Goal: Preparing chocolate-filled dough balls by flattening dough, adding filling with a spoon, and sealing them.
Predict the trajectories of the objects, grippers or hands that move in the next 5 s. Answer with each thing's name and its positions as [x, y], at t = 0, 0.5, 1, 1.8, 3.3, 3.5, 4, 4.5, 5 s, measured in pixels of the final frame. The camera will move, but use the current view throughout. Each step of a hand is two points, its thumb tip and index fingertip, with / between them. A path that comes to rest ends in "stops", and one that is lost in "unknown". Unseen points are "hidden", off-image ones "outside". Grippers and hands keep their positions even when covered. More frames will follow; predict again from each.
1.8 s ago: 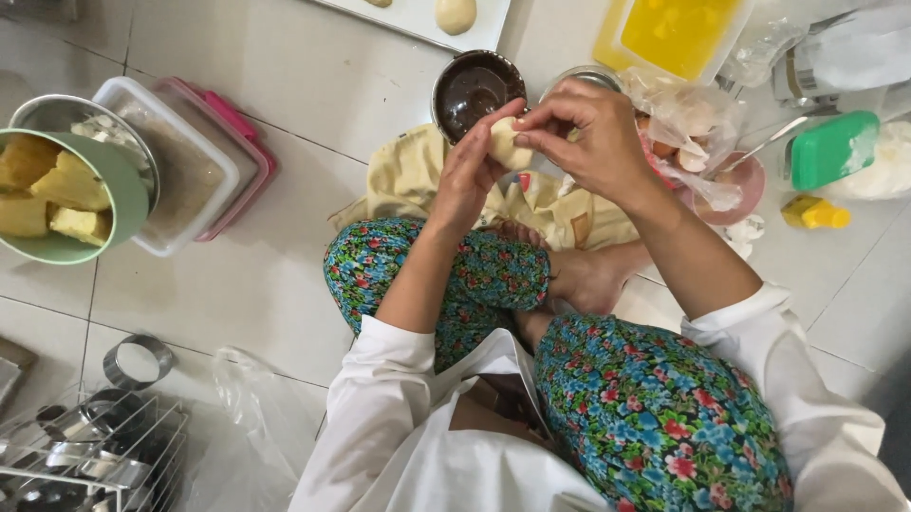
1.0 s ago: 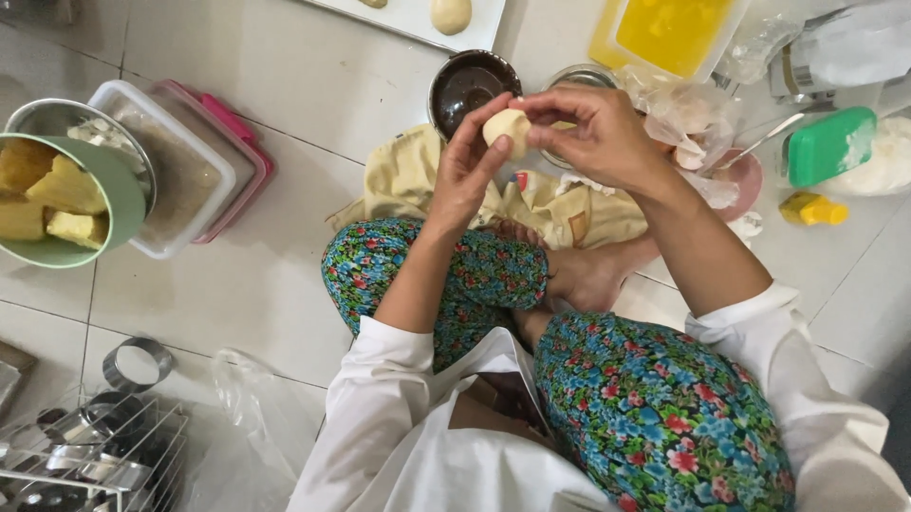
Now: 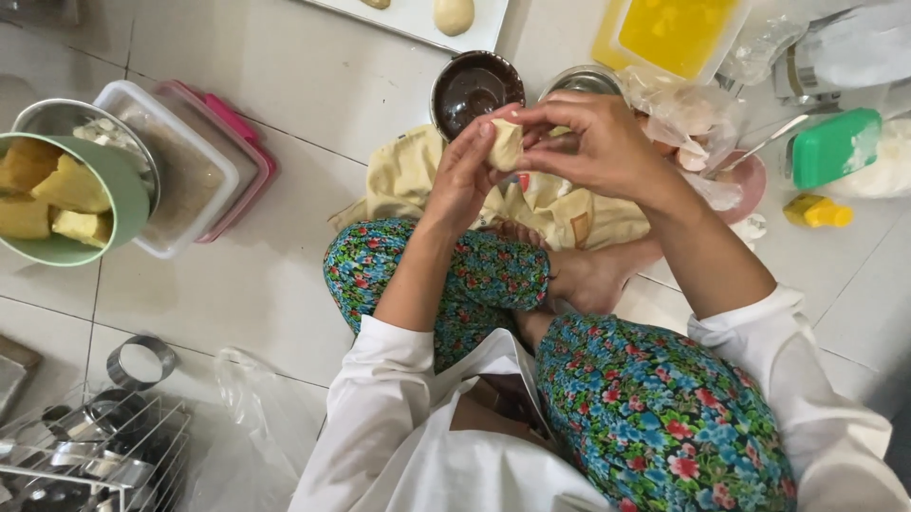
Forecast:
smooth round dough ball: [505, 144] [506, 158] [504, 125] [486, 147] [510, 146] [512, 143] [507, 134] [516, 140] [532, 109]
left hand: [490, 127]/[515, 109] [488, 130]/[519, 125] [475, 126]/[490, 96] [465, 121]/[480, 79] [495, 128]/[519, 109] [497, 131]/[519, 115] [481, 122]/[502, 98] [486, 124]/[515, 113] [492, 125]/[512, 112]
right hand: [526, 165]/[508, 123] [524, 155]/[520, 152] [542, 118]/[526, 99] [506, 148]/[496, 135] [525, 156]/[512, 124] [527, 139]/[522, 120] [527, 133]/[527, 122] [531, 126]/[529, 114] [533, 143]/[531, 86]

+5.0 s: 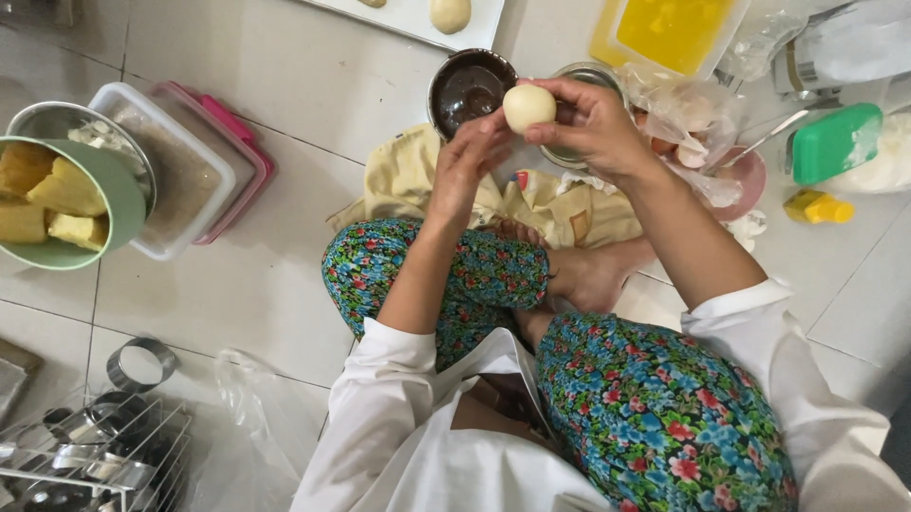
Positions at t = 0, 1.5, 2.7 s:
smooth round dough ball: [528, 108] outside outside
left hand: [488, 124]/[508, 112] outside outside
right hand: [530, 142]/[527, 85] outside outside

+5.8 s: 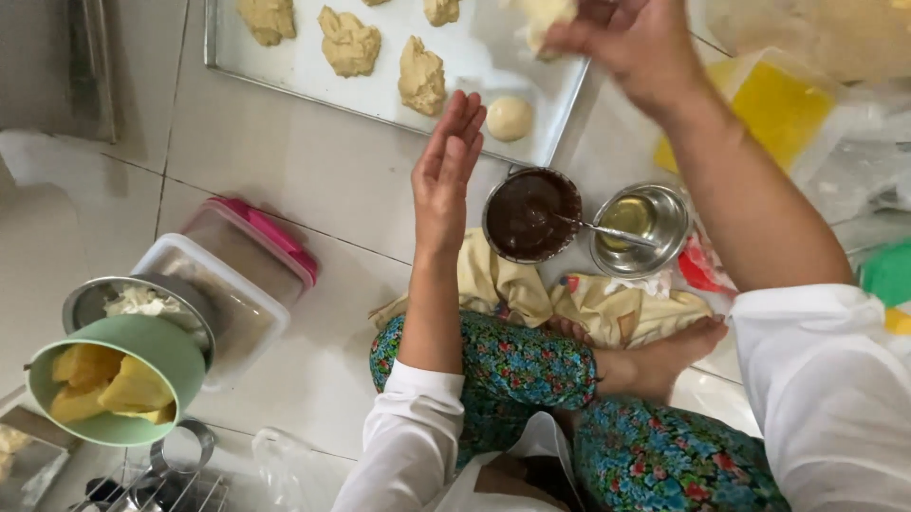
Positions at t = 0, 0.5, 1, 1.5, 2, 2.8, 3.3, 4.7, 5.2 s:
pale piece of dough: hidden [421, 82] [467, 183] [553, 182] [624, 232] [594, 220] [622, 250] [623, 261] [620, 246]
left hand: [460, 143]/[460, 100] [394, 123]/[385, 72] [484, 173]/[471, 160] [518, 214]/[530, 163] [599, 223]/[598, 192] [568, 201]/[586, 193] [611, 251]/[619, 197] [616, 259]/[632, 223] [618, 265]/[614, 200]

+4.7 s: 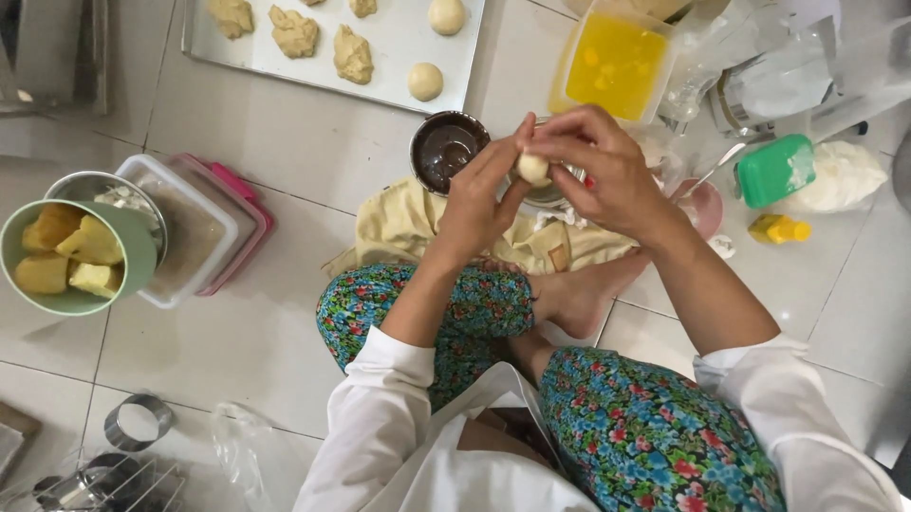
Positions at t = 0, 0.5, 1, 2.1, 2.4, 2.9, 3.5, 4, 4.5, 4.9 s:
pale piece of dough: [534, 166] [532, 157] [522, 159] [520, 157] [521, 156] [531, 143] [524, 159] [513, 153] [533, 157] [530, 174]
left hand: [533, 172]/[531, 122] [535, 177]/[520, 112] [519, 165]/[526, 123] [511, 163]/[526, 122] [504, 156]/[507, 112] [505, 148]/[508, 132] [516, 150]/[508, 129] [494, 144]/[503, 150] [528, 155]/[507, 120] [512, 147]/[519, 160]
right hand: [541, 164]/[532, 139] [549, 155]/[553, 134] [540, 166]/[523, 159] [537, 163]/[530, 162] [528, 181]/[518, 180] [550, 149]/[544, 119] [525, 157]/[530, 129] [526, 157]/[524, 121] [539, 152]/[541, 128] [533, 147]/[535, 134]

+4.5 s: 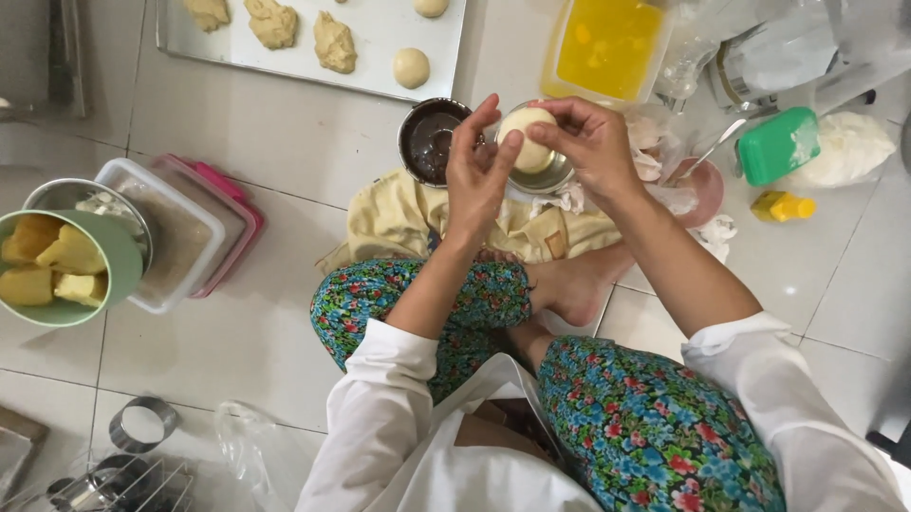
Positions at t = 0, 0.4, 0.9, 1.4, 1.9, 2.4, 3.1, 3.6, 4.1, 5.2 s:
pale piece of dough: [527, 139] [524, 157] [534, 157] [575, 183] [578, 202] [580, 217] [568, 240] [563, 252] [560, 244] [556, 250]
left hand: [520, 138]/[498, 101] [504, 130]/[513, 143] [518, 155]/[522, 128] [533, 189]/[550, 187] [562, 196]/[558, 192] [581, 210]/[573, 193] [545, 225]/[551, 216] [558, 235]/[551, 218] [528, 233]/[547, 227] [541, 232]/[547, 239]
right hand: [532, 134]/[534, 109] [525, 129]/[528, 115] [549, 151]/[543, 113] [594, 159]/[577, 143] [597, 208]/[589, 187] [599, 194]/[588, 176] [595, 214]/[580, 195] [578, 228]/[572, 199] [578, 233]/[572, 200] [569, 228]/[566, 222]

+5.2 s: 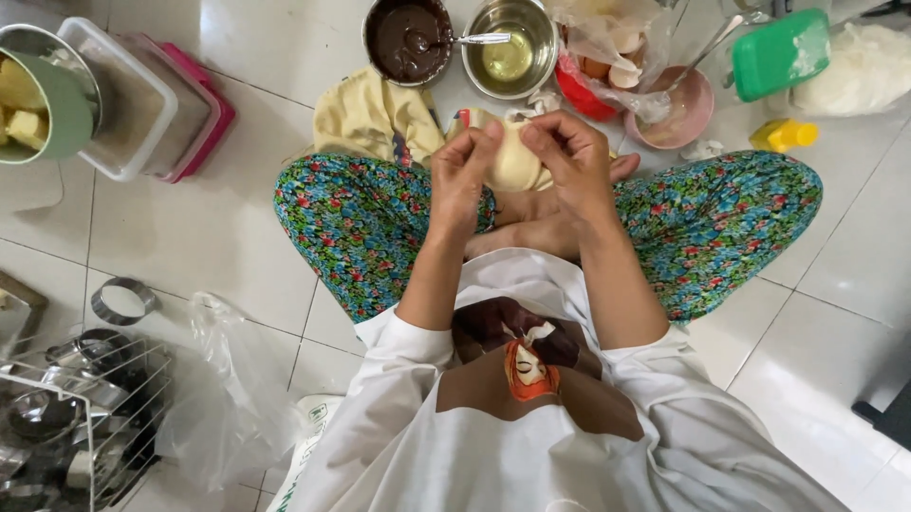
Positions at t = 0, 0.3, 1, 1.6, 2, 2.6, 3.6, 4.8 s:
pale piece of dough: [512, 155] [511, 150] [509, 141] [479, 137] [457, 134] [428, 123] [402, 100] [418, 106]
left hand: [494, 131]/[504, 143] [471, 145]/[489, 132] [462, 141]/[485, 122] [453, 128]/[476, 121] [426, 125]/[462, 96] [436, 129]/[434, 77] [401, 101]/[408, 64] [432, 116]/[417, 64]
right hand: [528, 131]/[526, 126] [550, 144]/[540, 121] [544, 145]/[534, 108] [484, 191]/[458, 170] [486, 127]/[485, 104] [446, 105]/[443, 84] [426, 105]/[429, 77] [432, 118]/[425, 92]

